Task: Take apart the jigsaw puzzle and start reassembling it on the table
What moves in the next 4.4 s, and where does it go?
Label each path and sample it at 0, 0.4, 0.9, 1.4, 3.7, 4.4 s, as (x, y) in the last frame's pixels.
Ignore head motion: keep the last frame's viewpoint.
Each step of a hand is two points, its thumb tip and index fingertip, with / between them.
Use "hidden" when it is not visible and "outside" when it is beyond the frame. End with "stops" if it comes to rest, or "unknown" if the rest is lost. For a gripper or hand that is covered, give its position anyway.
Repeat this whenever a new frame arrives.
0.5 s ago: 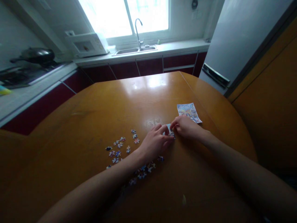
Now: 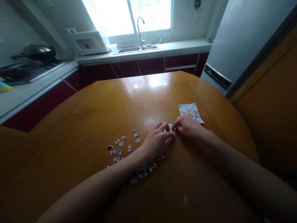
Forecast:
left hand: (173, 139)/(174, 139) (174, 139)/(176, 139) (166, 133)/(175, 133) (136, 124)/(141, 125) (111, 147)/(116, 144) (108, 142)/(111, 140)
right hand: (177, 128)/(171, 131) (177, 128)/(171, 130) (177, 128)/(172, 131) (175, 134)/(177, 134) (178, 124)/(177, 128) (174, 125)/(170, 127)

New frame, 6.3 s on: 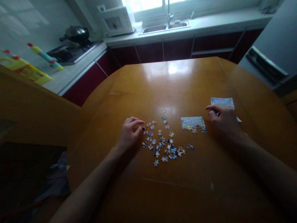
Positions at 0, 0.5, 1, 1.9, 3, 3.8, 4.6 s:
left hand: (142, 125)/(145, 124) (147, 130)/(148, 128) (142, 123)/(142, 126) (143, 125)/(144, 124) (146, 133)/(147, 133) (149, 142)/(148, 141) (153, 142)/(156, 142)
right hand: (210, 111)/(205, 110) (202, 117)/(196, 115) (232, 97)/(227, 93) (179, 144)/(175, 143) (185, 140)/(181, 140) stops

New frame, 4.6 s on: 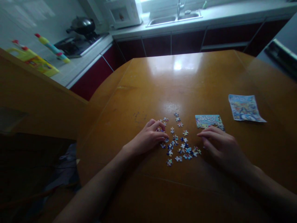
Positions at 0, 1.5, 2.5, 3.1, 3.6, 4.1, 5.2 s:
pale blue and white jigsaw piece: (167, 140) (180, 150) (216, 150) (207, 154) stops
left hand: (166, 140)/(169, 140) (181, 154)/(184, 148) (168, 160)/(169, 158) (164, 138)/(164, 138) (164, 138)/(164, 138) (173, 153)/(183, 152) (174, 151)/(182, 147)
right hand: (204, 139)/(199, 139) (185, 157)/(183, 151) (219, 151)/(216, 151) (215, 142)/(216, 143) (209, 138)/(207, 138) (216, 132)/(212, 131) (195, 156)/(188, 153)

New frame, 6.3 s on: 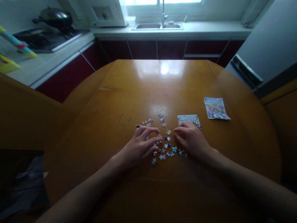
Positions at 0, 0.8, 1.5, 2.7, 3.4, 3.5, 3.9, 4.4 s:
pale multicolored jigsaw piece: (174, 133) (207, 118) (195, 122) (203, 115) (211, 114) (208, 115) (194, 124) (200, 117)
left hand: (157, 148)/(163, 141) (152, 139)/(158, 133) (150, 137)/(157, 131) (151, 137)/(158, 131) (145, 128)/(151, 124) stops
right hand: (176, 134)/(174, 135) (207, 121)/(206, 121) (196, 124)/(193, 126) (205, 116)/(201, 117) (214, 115)/(209, 114) (212, 117)/(206, 116) (201, 127)/(194, 125) (208, 120)/(200, 120)

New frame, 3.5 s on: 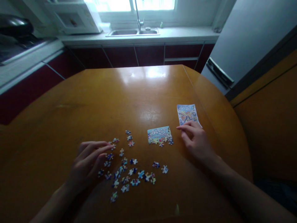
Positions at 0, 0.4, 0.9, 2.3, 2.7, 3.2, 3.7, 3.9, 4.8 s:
pale multicolored jigsaw piece: (178, 129) (166, 140) (170, 133) (171, 136) (176, 132) (166, 139) (166, 137) (168, 137) (166, 140)
right hand: (182, 132)/(176, 130) (173, 143)/(165, 142) (178, 135)/(170, 136) (177, 138)/(171, 139) (183, 134)/(176, 134) (173, 142)/(165, 140) (175, 141)/(166, 139) (176, 139)/(167, 138) (174, 141)/(164, 141)

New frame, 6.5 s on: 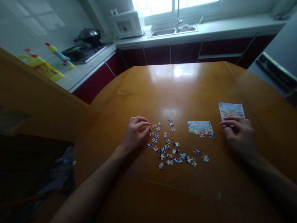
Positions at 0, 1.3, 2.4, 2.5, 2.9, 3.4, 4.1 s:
left hand: (150, 126)/(151, 126) (151, 126)/(153, 131) (150, 141)/(153, 137) (146, 138)/(149, 133) (148, 142)/(146, 140) (150, 140)/(151, 139) (148, 129)/(149, 127)

